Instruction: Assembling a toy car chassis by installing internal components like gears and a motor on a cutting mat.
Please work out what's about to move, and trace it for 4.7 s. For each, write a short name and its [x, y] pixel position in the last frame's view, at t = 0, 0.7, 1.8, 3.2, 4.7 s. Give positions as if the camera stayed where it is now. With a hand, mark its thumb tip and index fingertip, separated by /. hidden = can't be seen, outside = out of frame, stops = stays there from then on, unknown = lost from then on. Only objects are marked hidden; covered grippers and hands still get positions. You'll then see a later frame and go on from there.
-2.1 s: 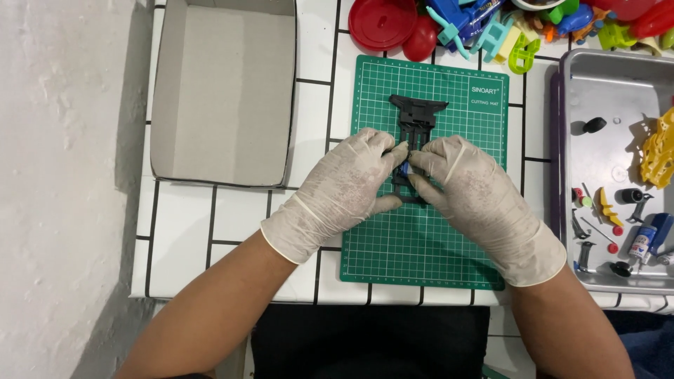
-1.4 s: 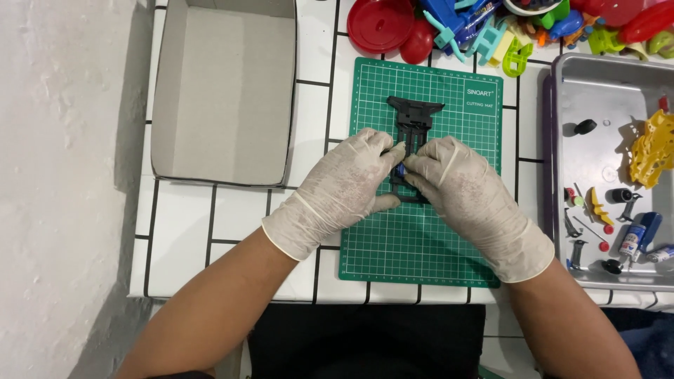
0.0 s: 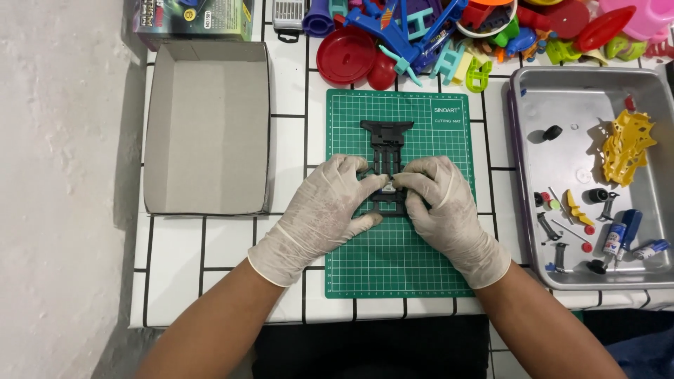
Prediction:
left hand: [377, 216]/[383, 181] [379, 222]/[388, 171] [379, 222]/[388, 171] [387, 188]/[343, 202] [372, 170]/[342, 203]
right hand: [416, 185]/[397, 182] [426, 175]/[406, 156] [419, 182]/[400, 152] [442, 163]/[452, 196] [461, 159]/[464, 194]

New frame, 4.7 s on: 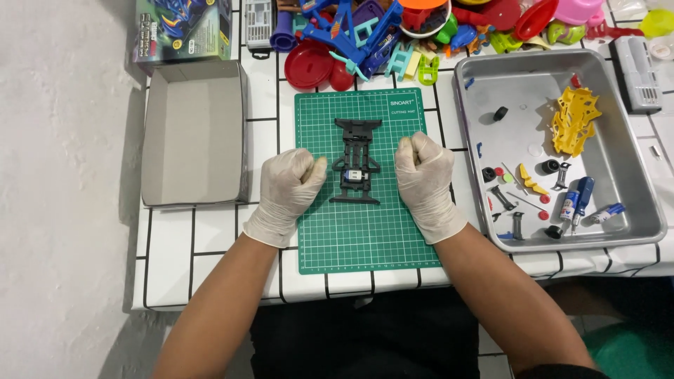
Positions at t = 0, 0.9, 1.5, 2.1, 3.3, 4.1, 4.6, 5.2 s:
left hand: [325, 153]/[302, 184] [325, 172]/[324, 118] [328, 196]/[314, 112] [302, 155]/[291, 184] [300, 185]/[275, 91] [306, 179]/[286, 95] [287, 159]/[286, 91] [271, 158]/[285, 93]
right hand: [407, 139]/[412, 170] [406, 142]/[411, 173] [409, 135]/[401, 158] [409, 143]/[403, 170] [388, 130]/[412, 87] [399, 135]/[433, 93] [408, 133]/[429, 97] [427, 127]/[430, 98]

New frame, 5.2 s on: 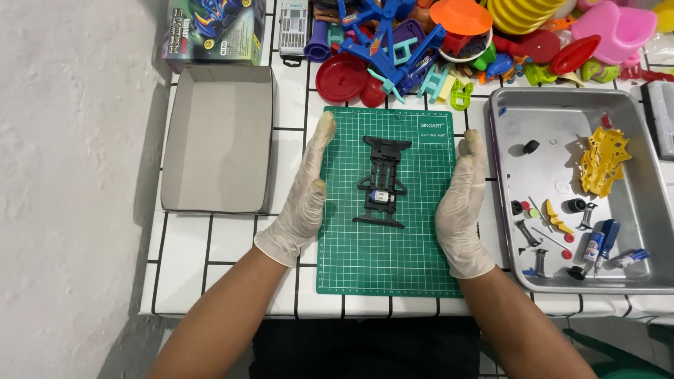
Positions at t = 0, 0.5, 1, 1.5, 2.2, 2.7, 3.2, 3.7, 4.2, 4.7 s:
left hand: [322, 187]/[330, 113] [364, 177]/[362, 147] [365, 192]/[365, 183] [370, 199]/[369, 183] [372, 200]/[370, 184] [373, 199]/[373, 182] stops
right hand: [468, 160]/[472, 130] [439, 169]/[443, 139] [411, 190]/[405, 181] [410, 191]/[407, 182] [409, 189]/[405, 182] [406, 192]/[406, 183] stops

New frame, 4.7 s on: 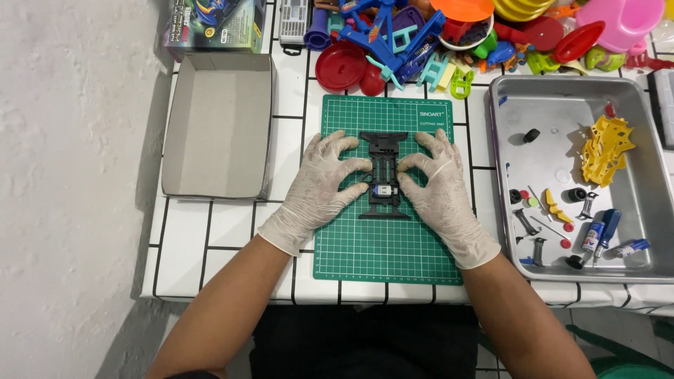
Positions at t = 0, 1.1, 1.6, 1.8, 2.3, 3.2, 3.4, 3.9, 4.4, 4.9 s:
left hand: [367, 186]/[372, 167] [368, 186]/[370, 162] [367, 186]/[373, 161] [367, 187]/[370, 167] [367, 187]/[369, 167] [366, 187]/[371, 155] [360, 180]/[367, 146] [360, 173]/[366, 144] [355, 158]/[350, 123] [348, 175]/[317, 100]
right hand: [400, 179]/[401, 172] [401, 178]/[403, 167] [400, 178]/[401, 165] [400, 178]/[403, 171] [400, 178]/[400, 171] [398, 179]/[401, 161] [398, 178]/[404, 148] [413, 200]/[422, 165] [503, 207]/[504, 200] [552, 202]/[550, 193]

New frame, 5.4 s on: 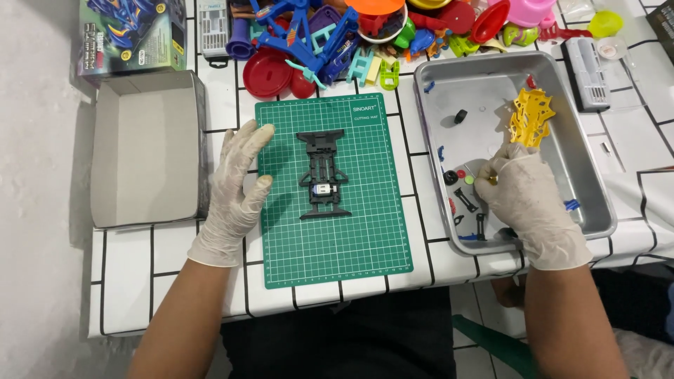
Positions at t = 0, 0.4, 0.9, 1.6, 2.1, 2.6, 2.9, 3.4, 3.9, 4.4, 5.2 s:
thin metal axle rod: [479, 174] [483, 172] [490, 169] [486, 163] [354, 159] [325, 174] [326, 171] [322, 172] [324, 176] [326, 179] [332, 175]
black toy wheel: [451, 178] [451, 178] [448, 169] [444, 155] [308, 152] [306, 166] [308, 169] [308, 170] [311, 174] stops
left hand: [268, 180]/[268, 133] [315, 178]/[315, 162] [460, 186]/[450, 170] [454, 165]/[457, 151] [311, 159]/[314, 130] [308, 172]/[311, 146] [315, 178]/[315, 152] [316, 178]/[316, 153] [315, 181]/[314, 159] stops
right hand: [482, 177]/[490, 177] [486, 177]/[490, 179] [496, 179]/[495, 169] [492, 177]/[490, 163] [358, 163]/[348, 155] [338, 176]/[328, 171] [338, 173]/[326, 167] [335, 175]/[325, 168] [329, 175]/[326, 174] [328, 180]/[325, 180] [325, 176]/[322, 164]

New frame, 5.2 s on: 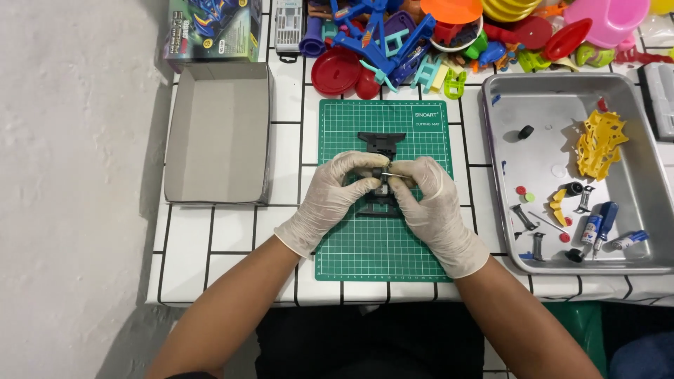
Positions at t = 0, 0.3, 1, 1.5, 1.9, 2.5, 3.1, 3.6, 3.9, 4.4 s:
thin metal axle rod: [398, 176] [395, 159] [400, 168] [397, 163] [368, 139] hidden hidden hidden hidden [420, 143]
black toy wheel: [378, 174] [368, 168] [371, 172] [370, 168] [356, 165] [389, 184] [444, 154] [428, 156] [434, 155] [447, 148]
left hand: [387, 181]/[385, 158] [379, 177]/[372, 154] [381, 181]/[377, 160] [379, 176]/[375, 156] [371, 171]/[357, 156] [399, 203]/[389, 171] [371, 168]/[361, 160] [370, 168]/[359, 165] [382, 164]/[360, 165] [375, 159]/[362, 164]
right hand: [390, 177]/[390, 164] [402, 173]/[426, 136] [421, 165]/[421, 160] [422, 165]/[422, 155] [400, 178]/[405, 157] [383, 188]/[386, 172] [435, 157]/[447, 140] [423, 163]/[430, 141] [427, 160]/[435, 141] [439, 150]/[448, 138]

